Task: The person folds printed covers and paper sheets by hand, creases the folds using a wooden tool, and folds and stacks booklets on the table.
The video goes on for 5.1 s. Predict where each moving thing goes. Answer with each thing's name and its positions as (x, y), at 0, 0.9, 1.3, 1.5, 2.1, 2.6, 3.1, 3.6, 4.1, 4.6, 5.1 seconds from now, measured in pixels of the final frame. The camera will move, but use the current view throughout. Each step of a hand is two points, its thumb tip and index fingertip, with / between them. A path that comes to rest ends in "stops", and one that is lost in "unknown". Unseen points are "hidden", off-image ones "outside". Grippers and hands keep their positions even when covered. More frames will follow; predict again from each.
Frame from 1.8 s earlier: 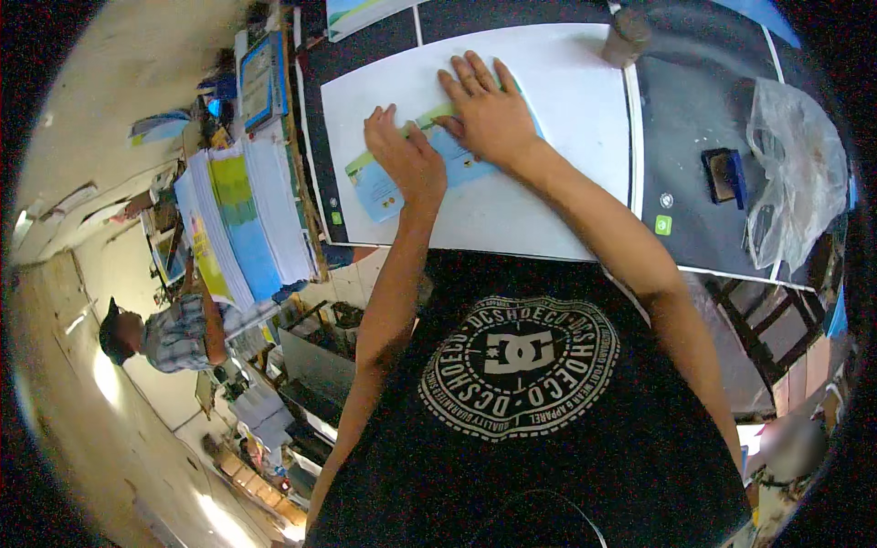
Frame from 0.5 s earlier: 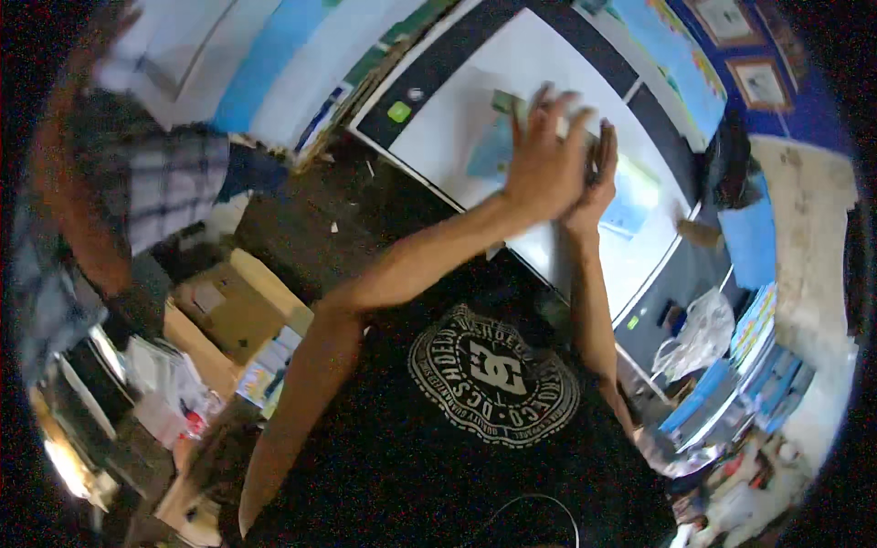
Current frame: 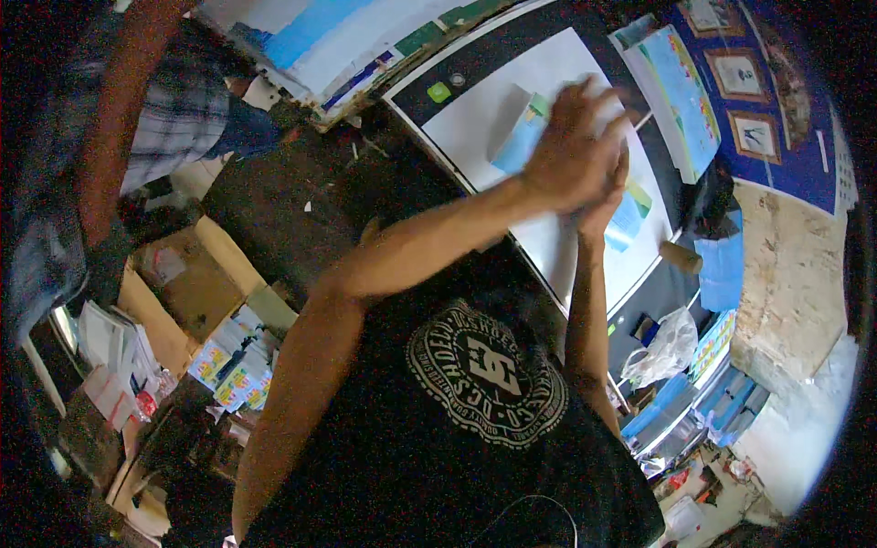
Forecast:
bundle of folded blue and green printed covers: (570, 171) (565, 162) (567, 158) (557, 158) (557, 159) (559, 163) (557, 160) (556, 161) (558, 159) (559, 158) (565, 164)
cylindrical wooden creasing tool: (680, 256) (680, 256) (680, 256) (680, 256) (680, 256) (680, 256) (664, 228) (615, 223) (618, 223) (617, 222) (628, 233)
left hand: (595, 141)/(610, 103) (601, 165)/(616, 134) (584, 177)/(601, 147) (582, 177)/(596, 149) (584, 174)/(593, 148) (583, 172)/(595, 150) (582, 174)/(591, 148) (584, 175)/(593, 148) (585, 174)/(594, 148) (588, 173)/(593, 145) (566, 158)/(570, 126)
right hand: (581, 159)/(613, 135) (646, 193)/(643, 143) (635, 203)/(665, 159) (673, 199)/(657, 155) (696, 205)/(686, 179) (716, 256)/(717, 260) (692, 237)/(680, 221) (654, 236)/(619, 213) (661, 239)/(625, 214) (646, 225)/(618, 217) (662, 251)/(634, 219)

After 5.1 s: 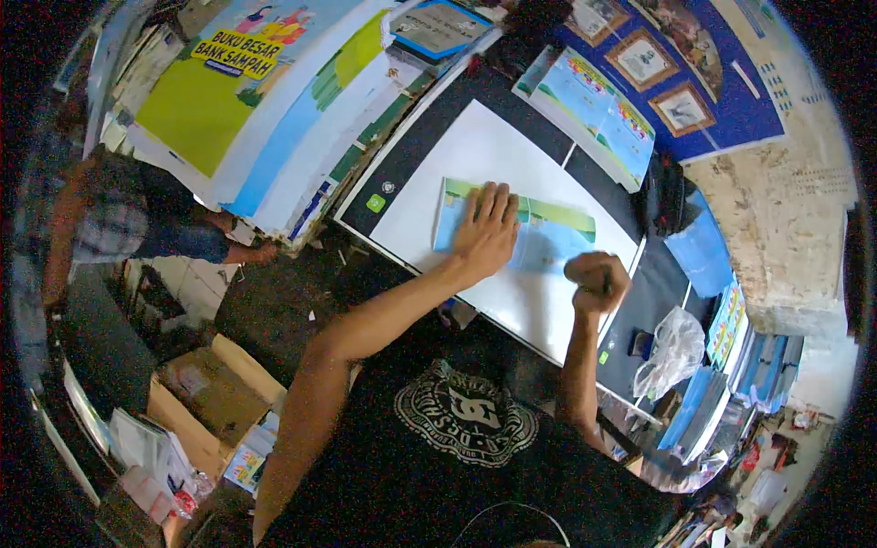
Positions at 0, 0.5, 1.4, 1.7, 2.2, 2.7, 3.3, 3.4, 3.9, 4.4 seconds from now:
cylindrical wooden creasing tool: (586, 275) (599, 291) (607, 278) (561, 291) (594, 284) (526, 263) (572, 259) (598, 269) (622, 291) (613, 284)
left hand: (518, 225)/(514, 195) (519, 226)/(514, 196) (488, 206)/(485, 176) (486, 209)/(488, 177) (482, 205)/(482, 174) (479, 201)/(480, 175) (526, 207)/(528, 178) (529, 214)/(531, 187) (528, 220)/(530, 195) (513, 208)/(515, 177)
right hand: (620, 280)/(591, 260) (608, 290)/(588, 276) (634, 262)/(612, 262) (570, 280)/(554, 270) (610, 271)/(589, 267) (536, 242)/(520, 244) (583, 242)/(555, 249) (610, 257)/(574, 252) (632, 284)/(594, 274) (627, 278)/(596, 267)

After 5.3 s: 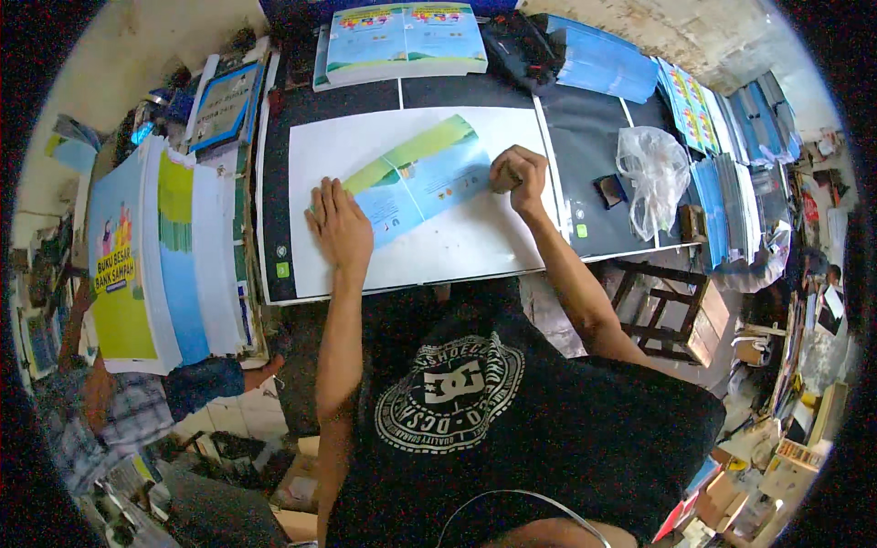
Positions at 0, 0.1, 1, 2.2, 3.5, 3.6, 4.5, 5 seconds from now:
bundle of folded blue and green printed covers: (407, 184) (410, 184) (413, 194) (385, 174) (389, 178) (400, 186) (361, 203) (374, 189)
cylindrical wooden creasing tool: (508, 175) (529, 171) (523, 177) (421, 237) (552, 126) stops
left hand: (350, 196)/(336, 180) (351, 196)/(337, 180) (383, 196)/(362, 182) (371, 191)/(358, 192) (373, 161)/(389, 170) (380, 169)/(397, 178) (336, 204)/(359, 198) (344, 191)/(365, 184)
right hand: (526, 154)/(506, 169) (542, 151)/(515, 163) (544, 148)/(519, 166) (419, 232)/(418, 243) (469, 153)/(459, 150) (457, 166)/(446, 169) (383, 188)/(390, 187) (392, 168)/(398, 175)

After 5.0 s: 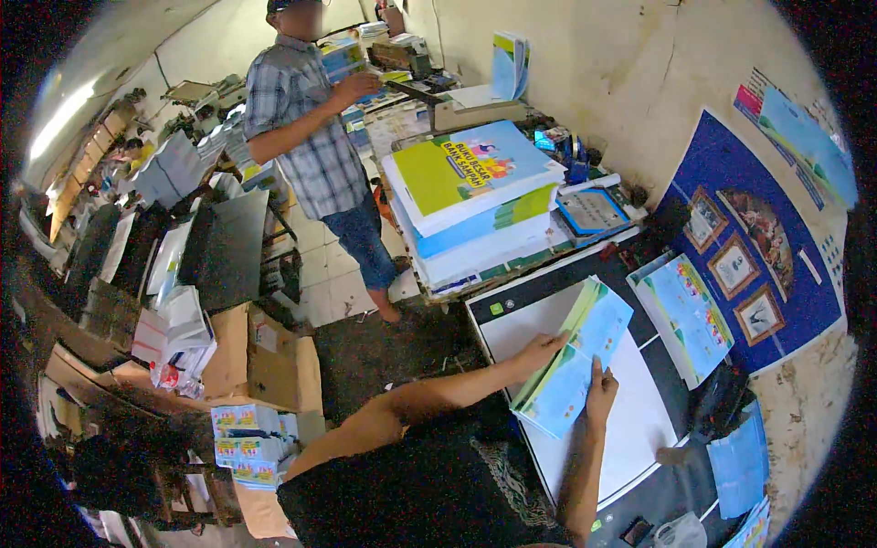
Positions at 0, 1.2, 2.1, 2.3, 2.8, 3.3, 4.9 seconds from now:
bundle of folded blue and green printed covers: (575, 356) (590, 365) (582, 325) (587, 326) (590, 351) (597, 350) (588, 354)
left hand: (570, 335)/(577, 348) (585, 345)/(586, 353) (581, 305)/(583, 314) (585, 305)/(586, 313) (591, 329)/(592, 339) (588, 330)/(584, 339) (564, 315)/(563, 322)
right hand: (595, 362)/(591, 370) (616, 365)/(605, 374) (645, 383)/(644, 383) (639, 375)/(649, 363) (628, 369)/(616, 368) (626, 361)/(601, 371) (612, 372)/(608, 375)

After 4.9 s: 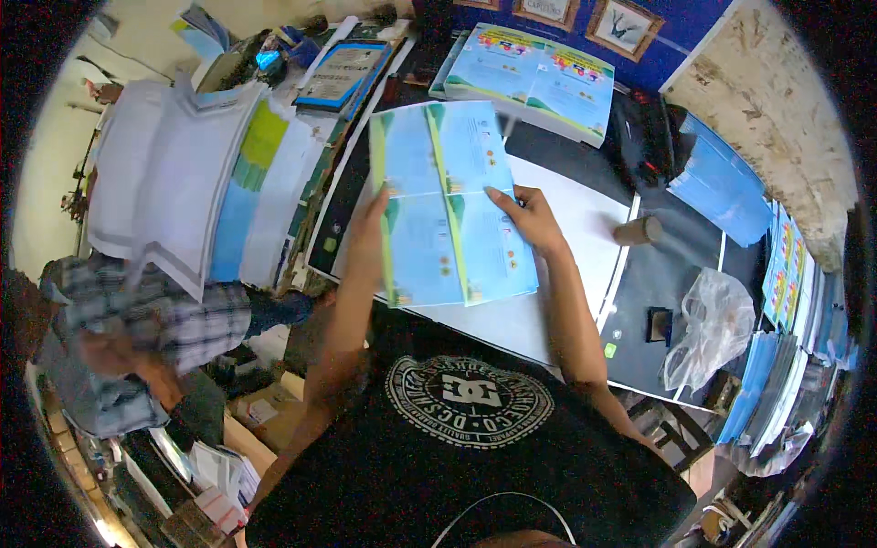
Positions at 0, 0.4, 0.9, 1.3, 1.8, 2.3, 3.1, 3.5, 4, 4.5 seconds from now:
bundle of folded blue and green printed covers: (449, 203) (452, 201) (467, 199) (474, 198) (449, 197) (455, 197) (378, 199) (466, 206) (439, 203) (459, 204)
left hand: (387, 193)/(399, 195) (411, 193)/(427, 195) (425, 191)/(454, 191) (430, 190)/(461, 188) (398, 193)/(421, 194) (414, 191)/(433, 195) (339, 195)/(365, 193) (426, 197)/(451, 204) (382, 193)/(404, 197) (418, 197)/(439, 201)
right hand: (489, 199)/(492, 200) (478, 199)/(484, 206) (480, 200)/(479, 205) (485, 199)/(482, 206) (488, 202)/(488, 204) (483, 194)/(486, 203) (489, 196)/(496, 167) (478, 195)/(485, 207) (488, 200)/(495, 188) (481, 199)/(494, 193)

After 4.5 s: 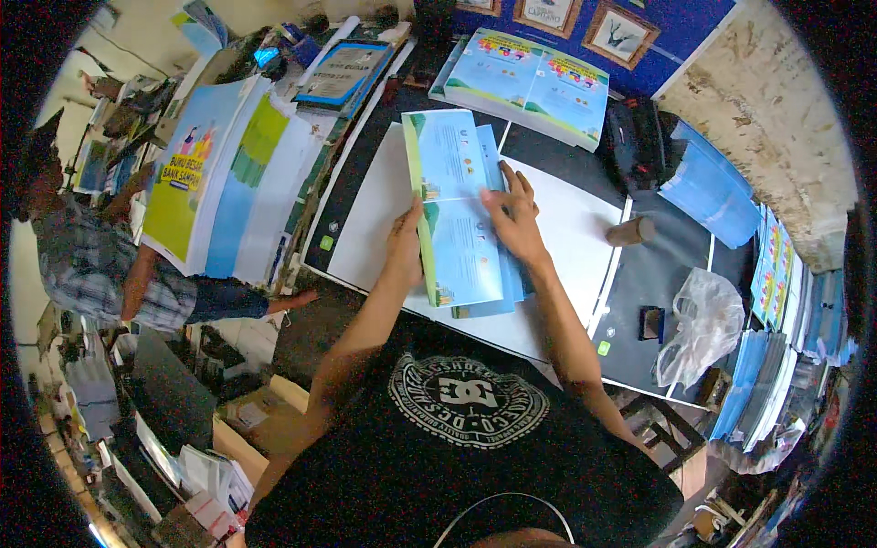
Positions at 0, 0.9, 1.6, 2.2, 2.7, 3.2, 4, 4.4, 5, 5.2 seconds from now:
bundle of folded blue and green printed covers: (456, 204) (420, 192) (424, 200) (453, 203) (464, 201) (462, 202) (454, 205) (366, 205) (429, 207) (428, 207)
left hand: (416, 197)/(435, 201) (381, 193)/(404, 191) (380, 193)/(402, 197) (420, 199)/(446, 205) (432, 190)/(458, 193) (421, 195)/(443, 197) (415, 198)/(432, 204) (332, 207)/(348, 201) (393, 196)/(416, 198) (393, 200)/(414, 201)
right hand: (478, 200)/(489, 194) (482, 201)/(485, 188) (479, 206)/(486, 194) (478, 195)/(492, 177) (492, 196)/(496, 176) (484, 200)/(482, 191) (473, 206)/(478, 197) (481, 203)/(483, 183) (479, 201)/(481, 201) (477, 202)/(481, 202)

